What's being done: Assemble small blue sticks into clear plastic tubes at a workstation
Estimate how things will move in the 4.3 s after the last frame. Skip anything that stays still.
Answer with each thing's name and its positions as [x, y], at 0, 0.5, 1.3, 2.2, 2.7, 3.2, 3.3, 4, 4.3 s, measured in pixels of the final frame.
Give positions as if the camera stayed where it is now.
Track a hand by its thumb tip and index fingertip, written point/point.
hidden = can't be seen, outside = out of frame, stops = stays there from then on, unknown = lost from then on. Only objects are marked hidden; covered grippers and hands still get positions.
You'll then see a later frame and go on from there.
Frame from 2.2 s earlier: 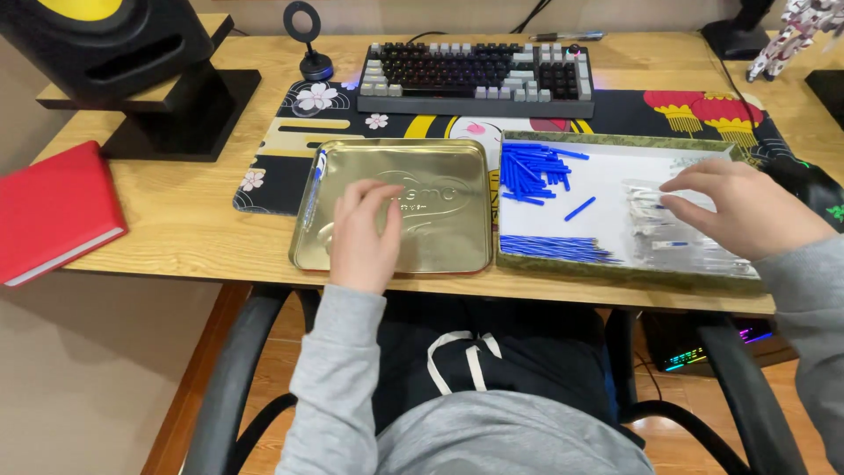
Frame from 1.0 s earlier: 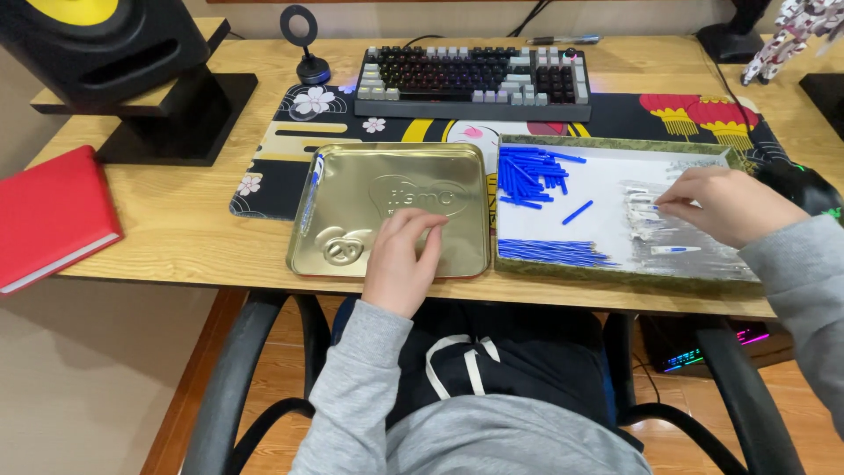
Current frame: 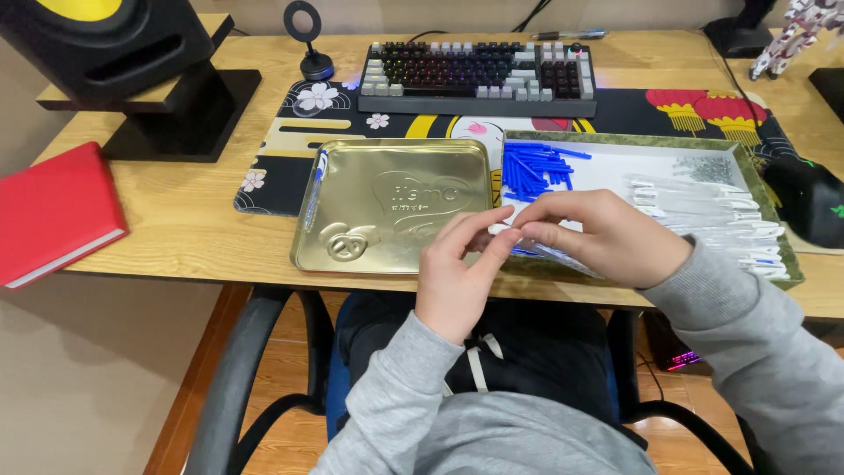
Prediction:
clear plastic pen tube with white clip: [534, 247] [502, 265] [496, 228] [496, 228] [506, 234] [505, 254] stops
small metal spring: hidden hidden hidden hidden [663, 145] [531, 234] [531, 234] [530, 236] hidden
left hand: [516, 233]/[511, 205] [496, 220]/[501, 228] [500, 226]/[513, 233] [500, 229]/[514, 237] [505, 229]/[526, 234] [528, 252]/[524, 241] stops
right hand: [526, 229]/[512, 232] [642, 121]/[627, 135] [687, 166]/[684, 179] [684, 167]/[686, 167] [666, 146]/[666, 147] [542, 235]/[540, 228] [542, 237]/[537, 232] [538, 244]/[535, 241] [539, 235]/[533, 225]

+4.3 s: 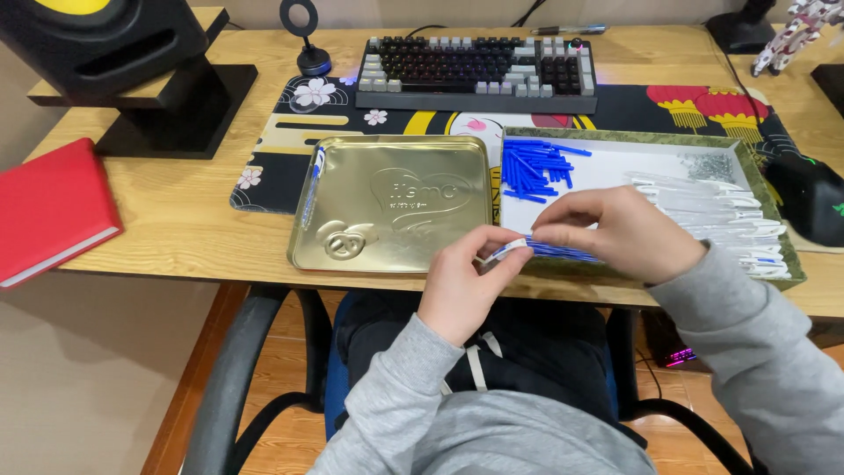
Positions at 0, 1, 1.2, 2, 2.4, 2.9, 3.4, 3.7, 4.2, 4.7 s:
short blue stick: [574, 209] [574, 209] [574, 209] [574, 209] [559, 221] [580, 198] [598, 168] [572, 171] [585, 163] [585, 163]
right hand: [537, 234]/[531, 223] [569, 217]/[570, 217] [561, 214]/[561, 214] [550, 189]/[552, 173] [556, 229]/[566, 225] [586, 204]/[597, 205] [595, 163]/[607, 183] [575, 179]/[581, 182] [560, 235]/[568, 234] [568, 229]/[562, 236]

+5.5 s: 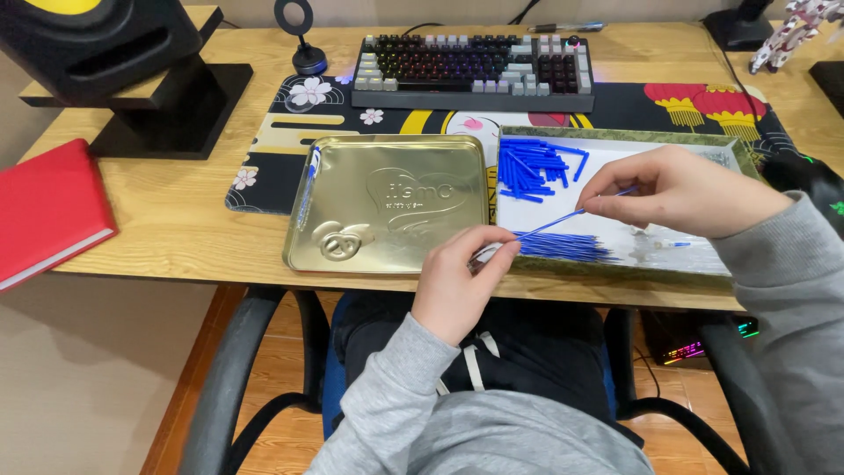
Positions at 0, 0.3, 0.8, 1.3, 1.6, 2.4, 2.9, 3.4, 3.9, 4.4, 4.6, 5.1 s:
thin blue ink refill: [580, 211] [553, 237] [572, 193] [552, 217] [487, 250] hidden hidden hidden hidden hidden hidden hidden
short blue stick: hidden hidden hidden hidden hidden hidden [543, 194] [536, 206] [540, 203] [544, 199] [532, 208] [521, 232]
thin blue ink refill: hidden hidden hidden hidden hidden hidden hidden [517, 219] [522, 197] [541, 198] stops
right hand: [591, 211]/[581, 220] [568, 251]/[566, 250] [555, 215]/[554, 208] [537, 234]/[530, 223] [556, 192]/[544, 173] [551, 210]/[547, 189] [560, 204]/[565, 200] [537, 209]/[531, 210] [533, 198]/[533, 197] [544, 205]/[541, 206] [551, 225]/[550, 240] [527, 264]/[516, 258]

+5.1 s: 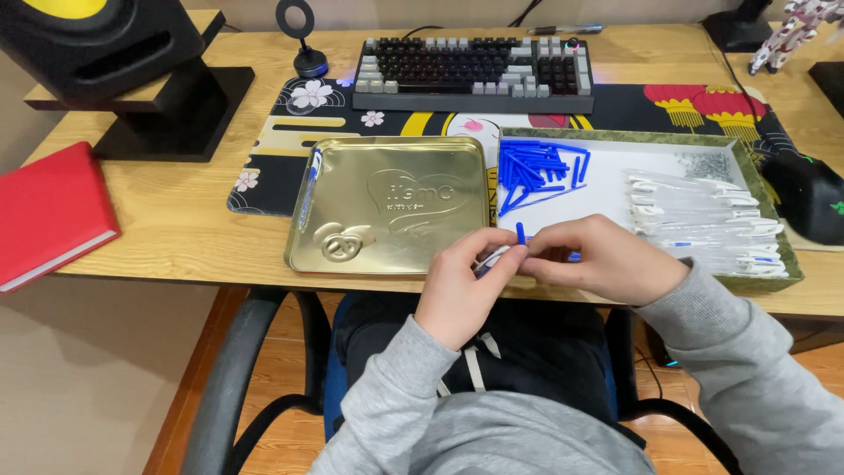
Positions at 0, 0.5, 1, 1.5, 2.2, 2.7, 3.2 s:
short blue stick: [521, 234] [532, 227] [537, 221] [533, 228] [520, 243] hidden hidden
right hand: [527, 265]/[516, 260] [532, 237]/[522, 222] [541, 218]/[532, 204] [538, 227]/[530, 212] [530, 246]/[523, 237] [528, 248]/[511, 239] [526, 250]/[507, 240]

